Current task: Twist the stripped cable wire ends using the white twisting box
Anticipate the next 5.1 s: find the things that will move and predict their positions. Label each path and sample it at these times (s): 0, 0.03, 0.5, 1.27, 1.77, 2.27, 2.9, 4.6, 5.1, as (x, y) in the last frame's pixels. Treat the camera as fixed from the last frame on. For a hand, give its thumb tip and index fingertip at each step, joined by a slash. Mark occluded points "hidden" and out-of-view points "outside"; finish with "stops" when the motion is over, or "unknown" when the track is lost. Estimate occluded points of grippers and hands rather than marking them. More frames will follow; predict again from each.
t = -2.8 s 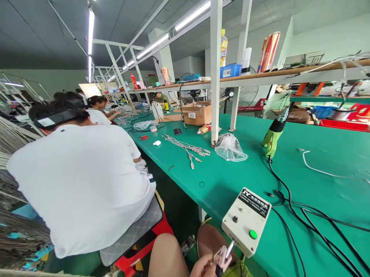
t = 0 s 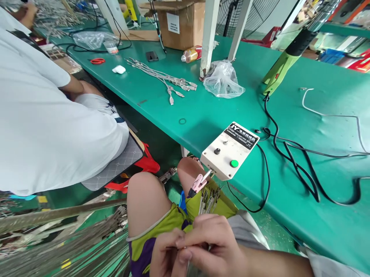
single grey cable with stripped wires: (182, 248) (182, 248) (175, 235) (190, 226) (188, 218) (191, 218) (206, 233) hidden hidden
large bundle of long grey cables: (75, 250) (75, 250) (75, 250) (75, 250) (75, 250) (75, 250) (75, 250) outside outside
right hand: (177, 259)/(169, 251) (178, 257)/(169, 249) (173, 244)/(166, 235) (190, 214)/(191, 227) (202, 205)/(186, 215) (196, 208)/(195, 212) (201, 204)/(201, 219) outside outside

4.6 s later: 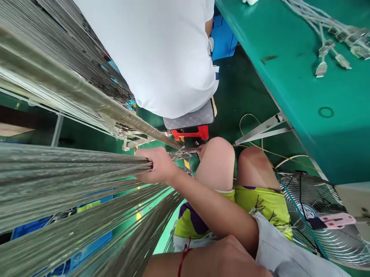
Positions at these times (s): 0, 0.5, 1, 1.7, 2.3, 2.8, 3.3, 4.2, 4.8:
single grey cable with stripped wires: hidden hidden hidden (242, 243) (245, 230) (247, 232) (256, 234) (243, 212) (269, 244)
large bundle of long grey cables: (75, 181) (79, 193) (81, 197) (79, 207) (118, 192) stops
right hand: (133, 171)/(144, 170) (132, 176)/(146, 177) (154, 174)/(158, 173) (193, 168)/(189, 170) (238, 201)/(231, 204) (230, 199)/(223, 201) (233, 211)/(229, 211) (254, 222)/(247, 219) (289, 243)/(268, 238)

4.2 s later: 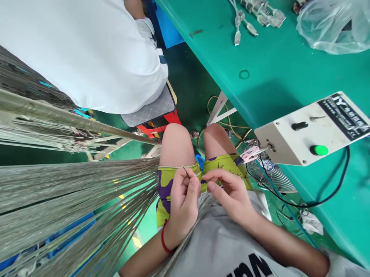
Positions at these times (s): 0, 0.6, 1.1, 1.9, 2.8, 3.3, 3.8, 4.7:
single grey cable with stripped wires: (194, 176) (210, 192) (214, 193) (216, 180) (221, 180) (221, 179) (228, 196) (225, 216)
large bundle of long grey cables: (75, 204) (75, 204) (75, 204) (75, 204) (75, 204) (75, 204) (75, 204) (61, 233)
left hand: (195, 175)/(193, 182) (207, 195)/(207, 193) (211, 197)/(213, 196) (218, 178)/(215, 187) (222, 180)/(220, 186) (223, 179)/(222, 185) (234, 202)/(232, 203) (233, 222)/(228, 223)
right hand: (205, 182)/(201, 181) (217, 184)/(210, 188) (214, 183)/(213, 183) (225, 182)/(225, 181) (225, 178)/(226, 182) (226, 178)/(227, 182) (198, 171)/(194, 173) (120, 199)/(129, 192)

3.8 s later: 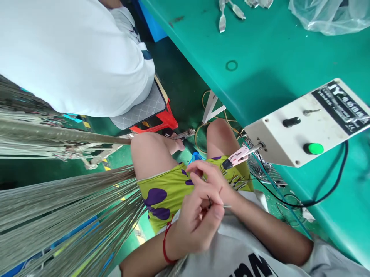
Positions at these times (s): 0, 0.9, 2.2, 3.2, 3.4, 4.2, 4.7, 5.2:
small bundle of grey cables with stripped ends: (172, 269) (172, 269) (172, 269) (189, 225) (196, 233) (192, 261) stops
single grey cable with stripped wires: (217, 203) (213, 226) (197, 188) (105, 242) (52, 274) (201, 168) (217, 196) (213, 183)
large bundle of long grey cables: (69, 215) (50, 248) outside stops
left hand: (222, 210)/(221, 210) (221, 233)/(217, 232) (192, 191)/(197, 197) unknown
right hand: (190, 174)/(185, 176) (115, 206)/(123, 197) (210, 190)/(202, 195) (193, 216)/(194, 210) (210, 208)/(207, 210) (230, 203)/(213, 174) (213, 186)/(212, 185) (218, 183)/(220, 183)

